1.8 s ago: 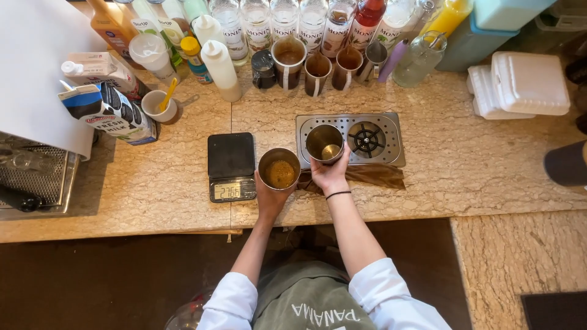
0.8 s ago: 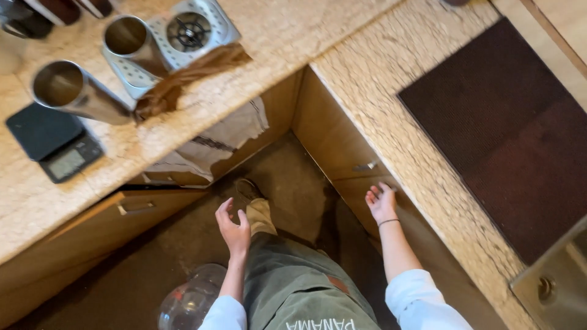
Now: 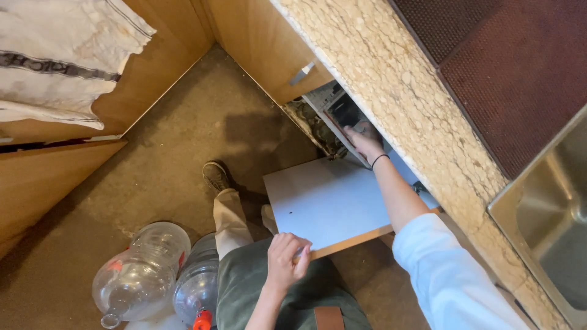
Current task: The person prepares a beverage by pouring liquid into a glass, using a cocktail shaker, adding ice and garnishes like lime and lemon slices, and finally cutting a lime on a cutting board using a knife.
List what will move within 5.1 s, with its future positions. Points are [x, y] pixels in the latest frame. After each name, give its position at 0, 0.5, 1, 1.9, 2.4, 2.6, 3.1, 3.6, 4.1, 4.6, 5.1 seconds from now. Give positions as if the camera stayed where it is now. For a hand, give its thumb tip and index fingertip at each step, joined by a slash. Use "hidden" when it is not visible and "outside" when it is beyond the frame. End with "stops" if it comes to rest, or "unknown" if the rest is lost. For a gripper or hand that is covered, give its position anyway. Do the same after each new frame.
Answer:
wooden cabinet door with white inside: [339, 204] [317, 194] [297, 185] hidden hidden hidden hidden hidden hidden hidden hidden
clear drinking glass: hidden hidden [316, 135] outside outside outside outside outside outside outside outside
right hand: [345, 126]/[354, 127] [359, 96]/[381, 101] [312, 135]/[334, 123] outside unknown

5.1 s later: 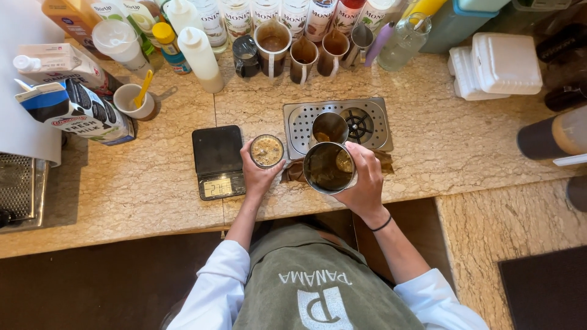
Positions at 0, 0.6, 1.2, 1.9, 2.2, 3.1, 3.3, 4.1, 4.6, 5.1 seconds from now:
large steel shaker tin: [331, 168] [301, 151] [302, 145] [303, 144] [305, 145] [408, 150] [412, 162] [398, 139] [365, 115] [365, 109]
small steel shaker tin: [329, 128] [329, 128] [329, 128] [329, 128] [329, 128] [329, 128] [329, 128] [311, 116] stops
left hand: [287, 161]/[251, 138] [297, 154]/[250, 129] [296, 162]/[255, 123] [292, 163]/[260, 121] [296, 162]/[263, 120] [430, 328]/[462, 275] [345, 199]/[360, 164] [318, 134]/[295, 97] [319, 155]/[302, 135] [275, 166]/[239, 152]
right hand: [319, 182]/[348, 145] [293, 156]/[274, 164] [288, 163]/[272, 161] [288, 165]/[271, 160] [292, 155]/[276, 152] [378, 159]/[436, 139] [386, 164]/[434, 153] [393, 161]/[415, 128] [362, 132]/[360, 107] [356, 123]/[362, 97]

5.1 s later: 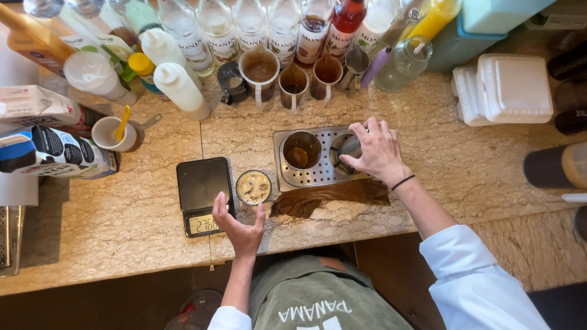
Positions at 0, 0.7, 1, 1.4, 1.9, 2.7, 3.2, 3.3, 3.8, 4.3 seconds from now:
large steel shaker tin: [356, 147] [359, 157] [359, 157] [359, 157] [359, 157] [367, 154] [358, 150] [346, 148] [308, 137] [308, 137]
small steel shaker tin: [301, 150] [278, 166] [269, 167] [275, 164] [304, 158] [293, 159] [293, 159] [292, 156] [334, 187] [347, 147]
left hand: [261, 205]/[222, 194] [272, 201]/[239, 177] [274, 197]/[242, 172] [274, 196]/[241, 173] [284, 218]/[280, 207] [329, 169]/[328, 163] [337, 177]/[336, 162] [318, 171]/[310, 157] [348, 211]/[344, 213] [332, 172]/[328, 157]
right hand: [347, 159]/[353, 132] [284, 177]/[277, 151] [275, 170]/[248, 177] [276, 172]/[259, 162] [290, 181]/[324, 145] [360, 169]/[371, 130] [349, 159]/[368, 122] [336, 154]/[355, 117] [367, 167]/[348, 157] [343, 161]/[347, 143]

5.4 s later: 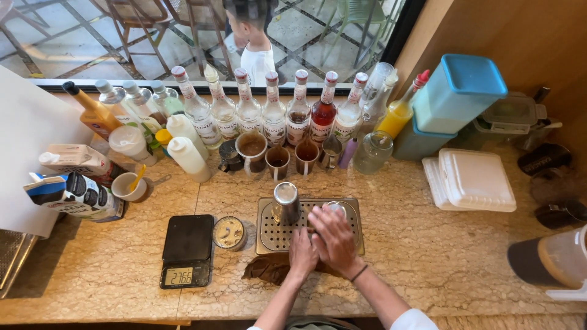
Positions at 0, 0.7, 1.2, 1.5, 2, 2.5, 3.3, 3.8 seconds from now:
brown cloth: [280, 268] [300, 266] [313, 268] stops
clear plastic clip-on lid: [507, 114] [507, 114] [507, 114] [503, 108] [579, 105] [412, 209] [345, 239] [348, 238]
whole green lime: hidden hidden hidden hidden [542, 95] [542, 95] [508, 109] hidden
left hand: [318, 233]/[311, 235] [294, 268]/[294, 264] [303, 268]/[304, 264] [335, 266]/[338, 268] [403, 233]/[394, 210] [376, 210]/[381, 209] [338, 216]/[356, 223] [339, 215]/[358, 222]
right hand: [313, 234]/[310, 216] [311, 275]/[310, 271] [492, 198]/[492, 196] [517, 131]/[508, 137] [580, 127]/[569, 133] [445, 221]/[439, 220] [515, 109]/[521, 103] [454, 115]/[456, 111]

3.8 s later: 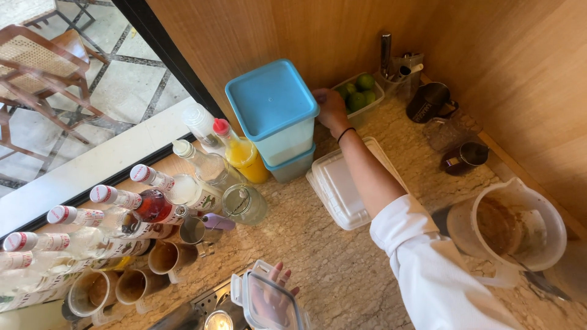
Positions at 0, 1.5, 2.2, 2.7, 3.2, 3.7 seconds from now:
clear plastic clip-on lid: [269, 301] [361, 86] [355, 91] [355, 91] hidden hidden
whole green lime: hidden [424, 323] [410, 305] outside outside outside
left hand: [249, 279]/[278, 266] [369, 116]/[358, 67] [383, 111]/[365, 80] outside outside outside
right hand: [311, 108]/[310, 102] [403, 311]/[399, 316] [390, 290]/[386, 294] outside outside outside

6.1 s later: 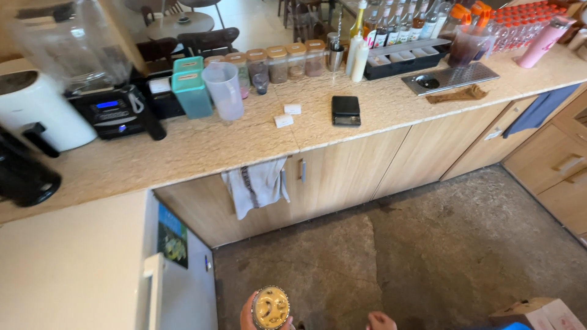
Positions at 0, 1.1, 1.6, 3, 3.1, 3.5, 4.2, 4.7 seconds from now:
clear drinking glass: [271, 308] [374, 107] [373, 101] [378, 85] stops
whole green lime: hidden [399, 53] [396, 51] [394, 75] stops
clear hinged garnish tray lid: [408, 48] [401, 38] [398, 32] stops
metal tongs: hidden hidden hidden [403, 72] [409, 69] [399, 62] [403, 59] [406, 58]
left hand: [292, 316]/[256, 296] [381, 114]/[363, 102] [382, 107]/[363, 99] [404, 75]/[395, 73] [403, 76]/[390, 74] [373, 83]/[368, 82] stops

